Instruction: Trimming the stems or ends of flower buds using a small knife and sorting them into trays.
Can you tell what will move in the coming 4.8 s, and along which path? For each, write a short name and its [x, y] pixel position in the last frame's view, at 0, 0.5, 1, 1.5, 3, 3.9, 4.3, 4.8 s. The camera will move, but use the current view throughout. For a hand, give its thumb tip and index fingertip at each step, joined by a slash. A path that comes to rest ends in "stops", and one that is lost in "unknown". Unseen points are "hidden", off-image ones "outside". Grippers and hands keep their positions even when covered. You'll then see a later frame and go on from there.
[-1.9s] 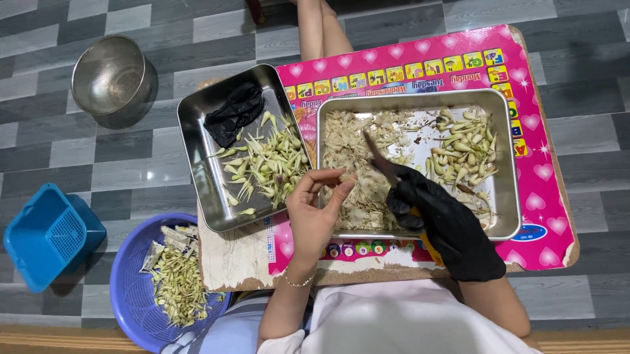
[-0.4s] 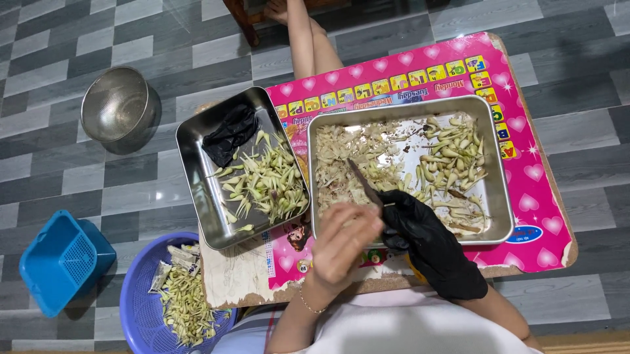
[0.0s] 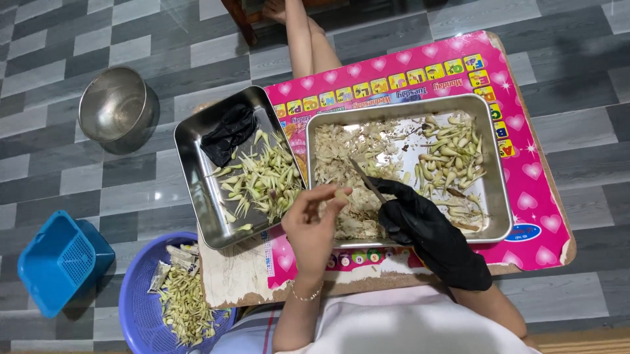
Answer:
small knife with yellow handle: [382, 200] [372, 218] [367, 217] stops
right hand: [393, 207]/[376, 181] [373, 223]/[353, 200] [372, 222]/[352, 204] [375, 220]/[355, 206] [380, 212]/[356, 203] [379, 215]/[358, 200] stops

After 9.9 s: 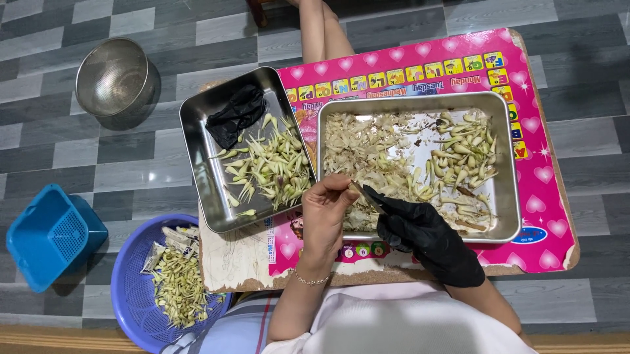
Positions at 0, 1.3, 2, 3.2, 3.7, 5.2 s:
left hand: [360, 191]/[350, 184] [355, 185]/[350, 177] [362, 184]/[359, 173] stops
right hand: [389, 217]/[370, 201] [393, 212]/[374, 197] [398, 205]/[378, 197] [390, 214]/[377, 195] stops

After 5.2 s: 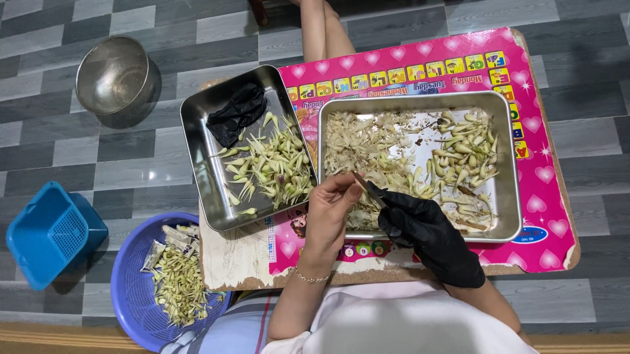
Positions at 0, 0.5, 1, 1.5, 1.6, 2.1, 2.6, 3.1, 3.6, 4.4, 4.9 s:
small knife with yellow handle: [383, 206] [385, 204] [388, 206] [384, 210] [384, 210] [387, 204] [384, 209] [386, 206] [404, 192] [390, 208] [385, 207]
left hand: [361, 185]/[358, 173] [362, 186]/[362, 173] [358, 186]/[360, 173] [362, 189]/[361, 177] [362, 187]/[360, 175] [363, 186]/[364, 175] [365, 190]/[363, 178] [372, 194]/[364, 179] [369, 194]/[366, 187] [374, 192]/[366, 176] [370, 191]/[364, 176]
right hand: [393, 211]/[376, 192] [396, 210]/[378, 200] [399, 212]/[382, 196] [386, 221]/[374, 198] [388, 215]/[374, 192] [398, 210]/[382, 190] [386, 216]/[376, 190] [388, 216]/[381, 192] [408, 198]/[399, 175] [388, 221]/[380, 190] [387, 216]/[373, 193]

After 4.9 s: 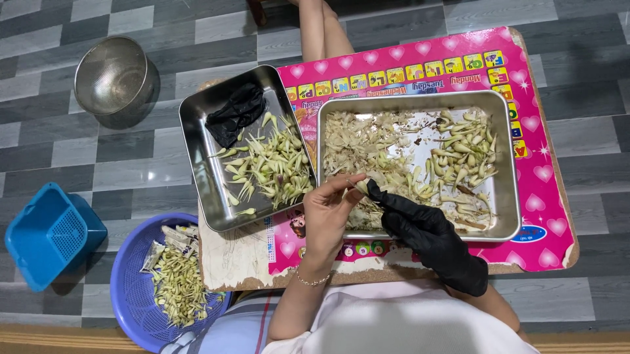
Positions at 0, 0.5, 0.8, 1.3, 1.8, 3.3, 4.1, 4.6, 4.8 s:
small knife with yellow handle: [384, 206] [387, 203] [384, 206] [392, 206] [392, 210] [392, 211] [402, 206] [397, 213] [397, 210]
pale green flower bud: [361, 186] [363, 184] [363, 184] [363, 189] [367, 193] [358, 201] [370, 188] [371, 196] [377, 199]
left hand: [369, 190]/[363, 175] [365, 186]/[361, 173] [367, 189]/[362, 174] [369, 189]/[372, 172] [376, 205]/[366, 170] [382, 208]/[358, 193] [370, 190]/[375, 179] [380, 199]/[377, 196] [379, 197]/[375, 198]
right hand: [386, 215]/[372, 193] [397, 208]/[380, 187] [384, 213]/[371, 191] [405, 218]/[393, 192] [398, 225]/[385, 198] [404, 228]/[395, 202] [408, 220]/[399, 190] [398, 228]/[387, 200] [400, 219]/[388, 190]

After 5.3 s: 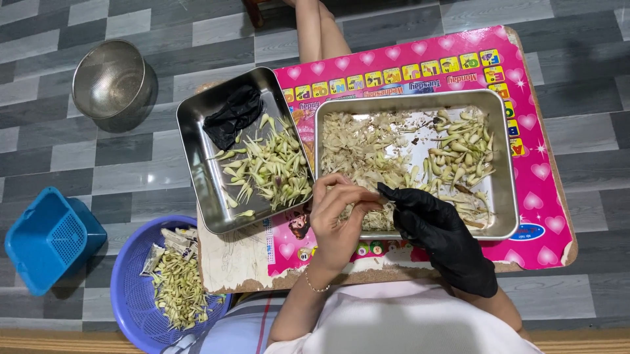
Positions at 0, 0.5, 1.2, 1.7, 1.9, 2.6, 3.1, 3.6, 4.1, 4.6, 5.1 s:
small knife with yellow handle: [397, 206] [400, 203] [396, 201] [391, 203] [390, 203] [393, 201] [480, 182] [505, 185] [497, 189] [468, 190] [408, 196]
pale green flower bud: hidden hidden hidden hidden hidden hidden hidden hidden hidden [408, 158] [379, 186]
left hand: [378, 199]/[376, 199] [378, 199]/[376, 197] [370, 194]/[370, 192] [377, 195]/[381, 196] [376, 199]/[380, 200] [377, 195]/[379, 191] [294, 185]/[300, 178] [357, 161]/[367, 148] [377, 158]/[379, 162] [400, 163]/[399, 158] [383, 197]/[380, 184]
right hand: [405, 213]/[392, 196] [410, 208]/[394, 192] [406, 206]/[388, 180] [386, 217]/[383, 182] [386, 216]/[384, 184] [391, 212]/[382, 183] [489, 175]/[461, 148] [507, 183]/[503, 188] [498, 186]/[494, 185] [470, 194]/[470, 171] [414, 202]/[401, 174]

